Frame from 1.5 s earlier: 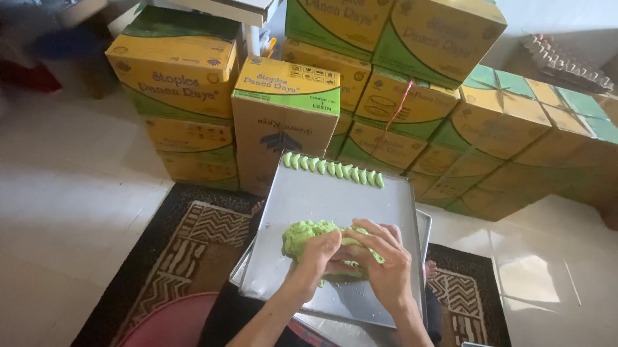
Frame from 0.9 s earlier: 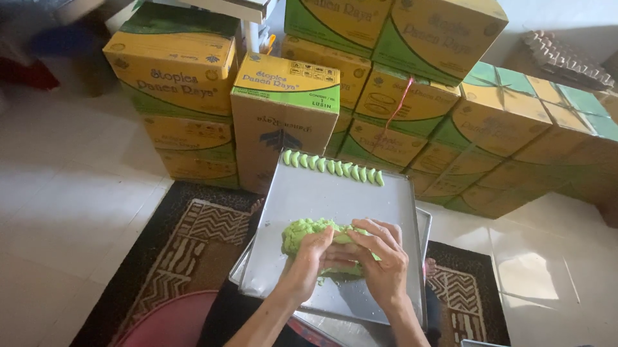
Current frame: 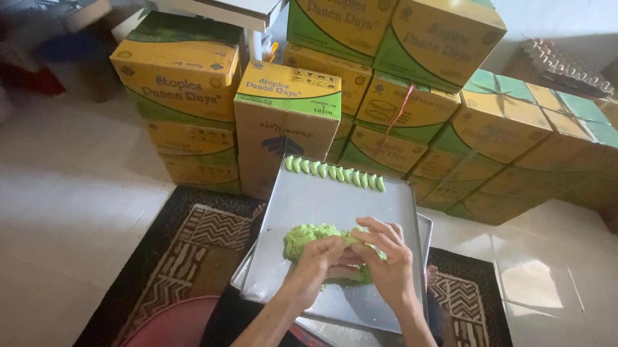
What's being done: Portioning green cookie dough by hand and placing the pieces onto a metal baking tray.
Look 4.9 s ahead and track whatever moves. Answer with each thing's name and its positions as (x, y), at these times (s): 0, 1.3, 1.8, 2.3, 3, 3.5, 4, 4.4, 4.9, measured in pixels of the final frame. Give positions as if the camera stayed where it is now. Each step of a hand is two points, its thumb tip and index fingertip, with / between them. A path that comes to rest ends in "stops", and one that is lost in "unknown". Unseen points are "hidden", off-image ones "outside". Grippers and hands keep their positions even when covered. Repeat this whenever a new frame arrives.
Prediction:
green dough crescent: (350, 241) (389, 187) stops
green dough crescent: hidden hidden hidden hidden (367, 238) (357, 245) (355, 251) (349, 239) (357, 242)
left hand: (346, 236)/(360, 254) (345, 241)/(353, 235) (346, 241)/(354, 237) (345, 241)/(355, 237) (345, 246)/(354, 237) (360, 252)/(362, 240) (354, 242)/(357, 238) (340, 237)/(350, 231) (356, 241)/(356, 220)
right hand: (357, 243)/(351, 236) (396, 186)/(392, 171) (395, 191)/(390, 189) (394, 198)/(389, 196) (364, 242)/(362, 240) (363, 259)/(352, 234) (357, 251)/(350, 244) (359, 256)/(355, 245) (359, 248)/(357, 233)

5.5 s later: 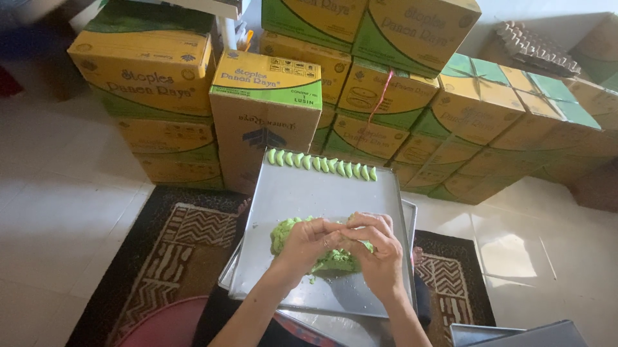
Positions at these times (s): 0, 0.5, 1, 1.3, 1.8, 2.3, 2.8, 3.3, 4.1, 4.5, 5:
left hand: (341, 234)/(349, 232) (340, 227)/(346, 236) (345, 228)/(358, 214) (339, 227)/(350, 219) (336, 236)/(343, 238) (337, 235)/(345, 237) (335, 240)/(346, 238) (335, 238)/(345, 224) (335, 237)/(340, 236) (334, 236)/(336, 246) (333, 235)/(336, 245)
right hand: (342, 240)/(342, 234) (344, 239)/(341, 227) (351, 236)/(347, 224) (338, 242)/(342, 219) (337, 247)/(338, 222) (334, 248)/(341, 220) (341, 244)/(334, 232) (352, 243)/(346, 234) (341, 244)/(335, 233) (343, 243)/(336, 235) (336, 250)/(335, 228)

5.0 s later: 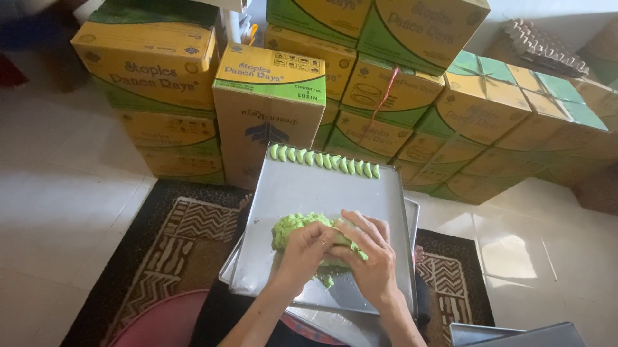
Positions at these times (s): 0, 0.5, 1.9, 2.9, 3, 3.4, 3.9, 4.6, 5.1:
green dough crescent: (342, 238) (342, 237) (333, 238) (338, 240) (339, 239) (341, 234) (341, 234) (348, 231) (393, 182)
left hand: (335, 232)/(338, 242) (336, 238)/(347, 222) (339, 238)/(338, 234) (331, 229)/(356, 237) (332, 230)/(360, 238) (334, 235)/(346, 227) (333, 234)/(343, 224) stops
right hand: (337, 246)/(337, 225) (341, 240)/(335, 230) (340, 241)/(339, 239) (342, 238)/(333, 232) (343, 237)/(333, 231) (347, 238)/(342, 231) (349, 236)/(342, 228) (348, 232)/(344, 225) (401, 186)/(394, 176)

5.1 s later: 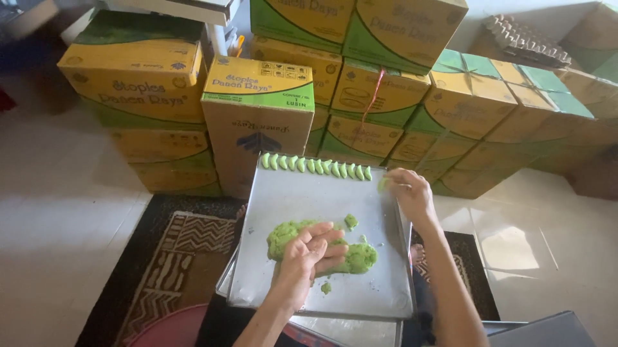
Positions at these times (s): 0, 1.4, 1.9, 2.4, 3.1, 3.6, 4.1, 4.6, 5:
green dough crescent: hidden hidden hidden hidden (347, 223) (340, 238) (331, 246) (330, 235) (332, 239)
left hand: (326, 241)/(333, 227) (328, 241)/(335, 231) (328, 241)/(335, 232) (327, 242)/(335, 232) (328, 242)/(334, 233) (332, 245)/(335, 225) (329, 243)/(334, 238) (323, 242)/(324, 235) (327, 243)/(328, 231)
right hand: (392, 186)/(385, 177) (386, 179)/(380, 177) (381, 174)/(381, 175) (381, 177)/(384, 174) (349, 227)/(345, 217) (345, 243)/(339, 234) (336, 247)/(327, 240) (341, 246)/(335, 240) (329, 246)/(326, 237)

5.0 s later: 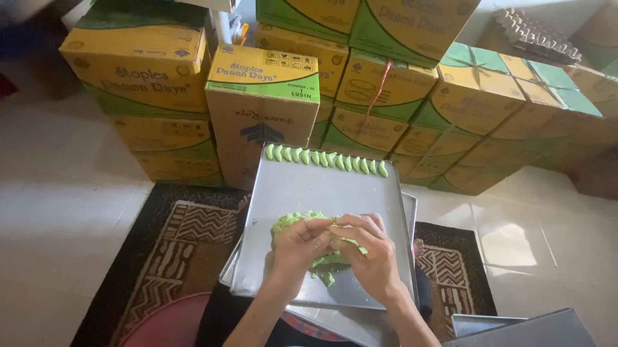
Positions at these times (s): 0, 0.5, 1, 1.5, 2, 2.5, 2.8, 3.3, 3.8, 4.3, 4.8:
left hand: (332, 235)/(332, 224) (324, 234)/(329, 223) (331, 234)/(336, 231) (330, 235)/(332, 233) (331, 234)/(335, 238) (327, 231)/(332, 234) (327, 235)/(336, 228) (328, 235)/(333, 237) (331, 238)/(334, 228) (332, 235)/(333, 242) (329, 235)/(332, 239)
right hand: (334, 239)/(330, 230) (352, 228)/(342, 222) (332, 239)/(329, 230) (334, 240)/(329, 231) (344, 235)/(332, 231) (334, 240)/(328, 232) (339, 236)/(331, 225) (337, 238)/(327, 230) stops

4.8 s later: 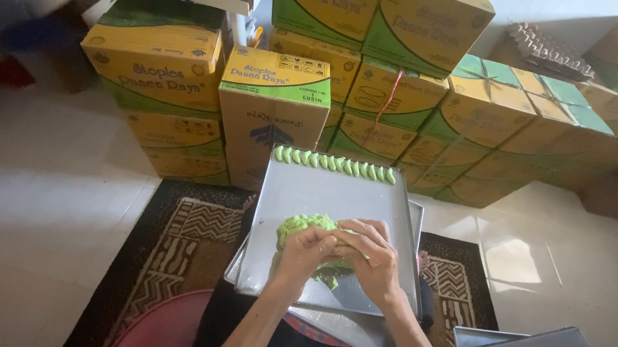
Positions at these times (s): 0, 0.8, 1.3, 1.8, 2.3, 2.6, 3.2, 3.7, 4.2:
green dough crescent: (338, 241) (339, 241) (337, 235) (339, 238) (340, 237) (342, 235) (340, 238) (340, 236) (344, 229)
left hand: (336, 238)/(339, 243) (333, 236)/(335, 240) (334, 237)/(338, 225) (335, 234)/(354, 239) (335, 237)/(343, 230) (330, 232)/(338, 226) (334, 235)/(342, 232) (332, 238)/(338, 230) (334, 233)/(340, 215)
right hand: (343, 242)/(335, 233) (341, 245)/(335, 234) (343, 242)/(337, 232) (342, 238)/(334, 234) (346, 240)/(343, 233) (337, 247)/(345, 221) (344, 243)/(340, 232) (341, 240)/(339, 229) (354, 232)/(352, 221)

